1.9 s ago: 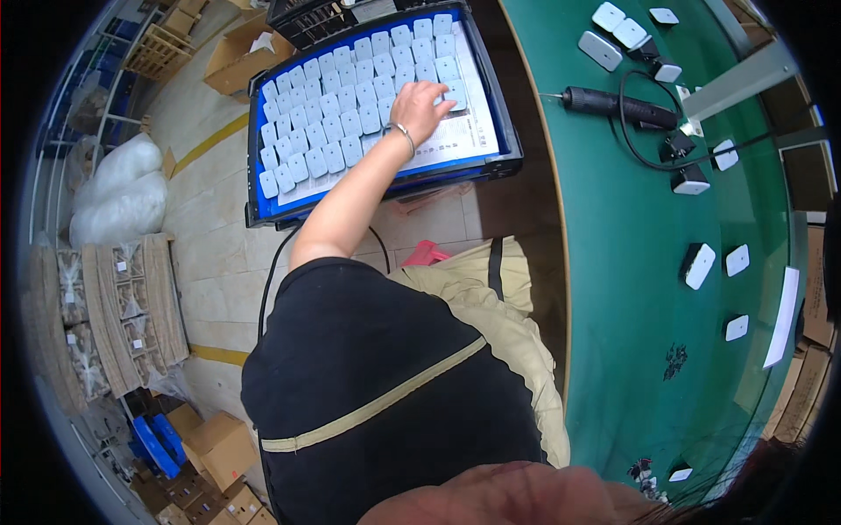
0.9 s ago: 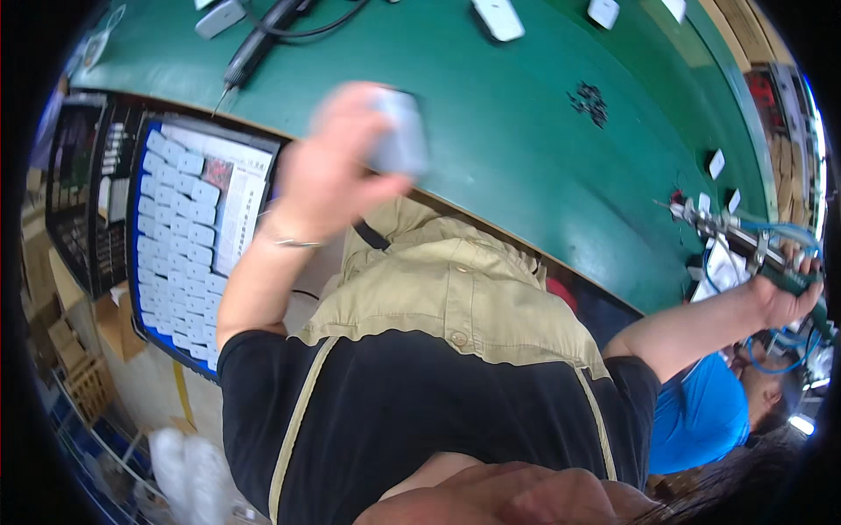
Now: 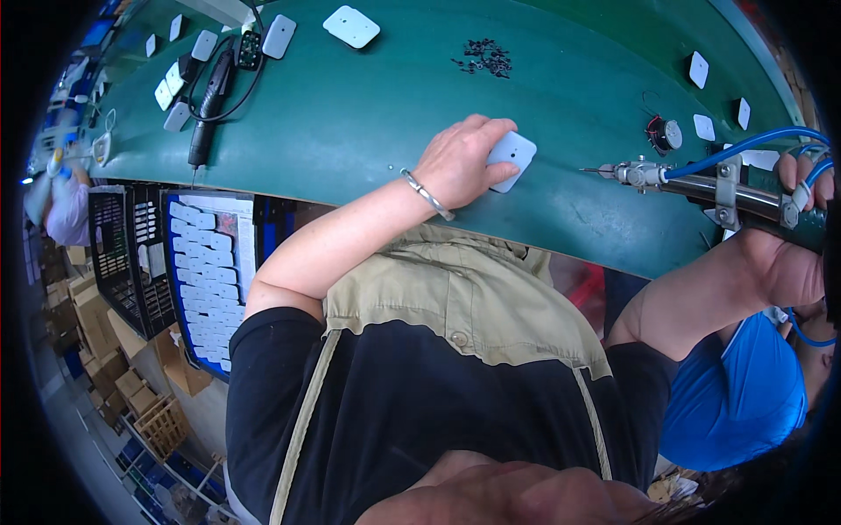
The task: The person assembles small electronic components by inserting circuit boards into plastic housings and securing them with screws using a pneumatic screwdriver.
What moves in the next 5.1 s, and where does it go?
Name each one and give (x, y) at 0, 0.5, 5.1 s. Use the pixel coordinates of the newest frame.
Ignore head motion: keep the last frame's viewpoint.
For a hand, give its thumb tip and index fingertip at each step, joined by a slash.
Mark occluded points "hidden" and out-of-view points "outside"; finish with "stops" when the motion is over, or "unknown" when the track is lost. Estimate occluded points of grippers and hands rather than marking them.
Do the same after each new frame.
pneumatic screwdriver with blue hoses: (723, 194) hidden (700, 200)
white and black plastic housing: (510, 160) (560, 182) hidden
left hand: (515, 166)/(516, 131) (579, 184)/(578, 159) outside

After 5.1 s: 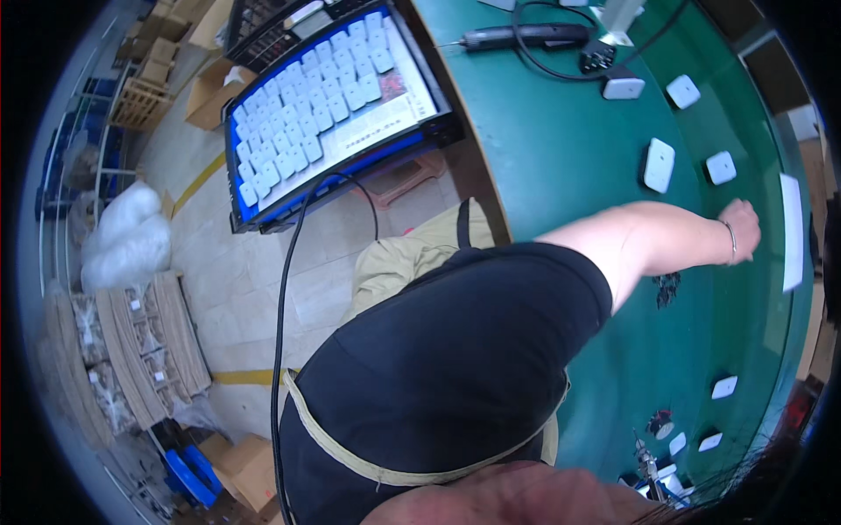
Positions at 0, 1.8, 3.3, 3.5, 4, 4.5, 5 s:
pneumatic screwdriver with blue hoses: (653, 475) (675, 487) (670, 483) (679, 476) (665, 494) (659, 494) (669, 492)
white and black plastic housing: (371, 88) (620, 333) (634, 395) (637, 386) (639, 373) (647, 393) (640, 361)
left hand: (752, 260)/(748, 240) (598, 327)/(627, 338) (629, 405)/(640, 392) (631, 394)/(644, 379) (643, 376)/(648, 364) (650, 390)/(652, 381) (646, 362)/(649, 350)

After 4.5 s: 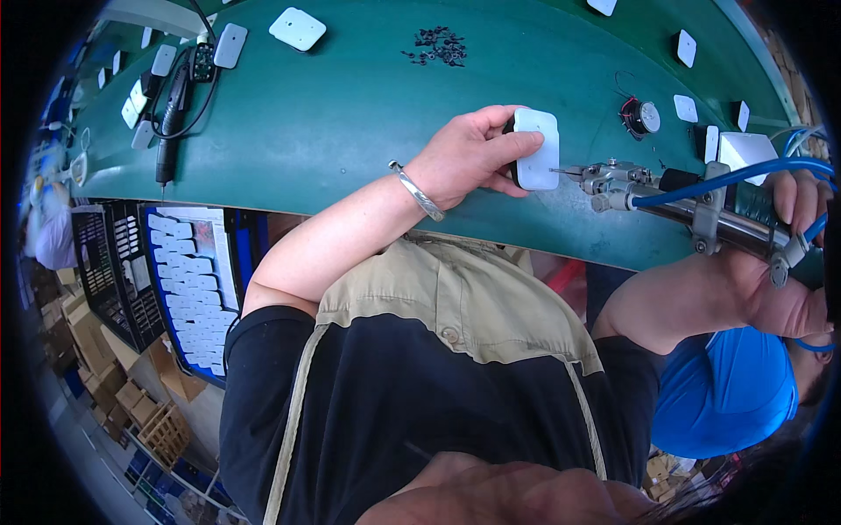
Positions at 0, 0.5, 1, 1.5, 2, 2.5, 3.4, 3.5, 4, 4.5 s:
pneumatic screwdriver with blue hoses: (706, 214) (716, 197) (707, 211) (704, 202) (724, 252) (739, 220) (732, 191) (729, 197) (719, 204) (709, 188)
white and black plastic housing: (535, 150) (496, 137) (542, 154) (545, 150) (498, 17) outside outside hidden hidden hidden
white and black plastic housing: (602, 5) (602, 5) (602, 5) (602, 5) (602, 5) (602, 5) (592, 87) (586, 143) (581, 178) (561, 165)
left hand: (546, 139)/(549, 126) (509, 127)/(511, 112) (552, 143)/(554, 132) (548, 131)/(552, 118) (506, 8)/outside outside (576, 99)/(576, 71) (562, 152)/(564, 125) (566, 180)/(572, 154) (553, 164)/(558, 143)

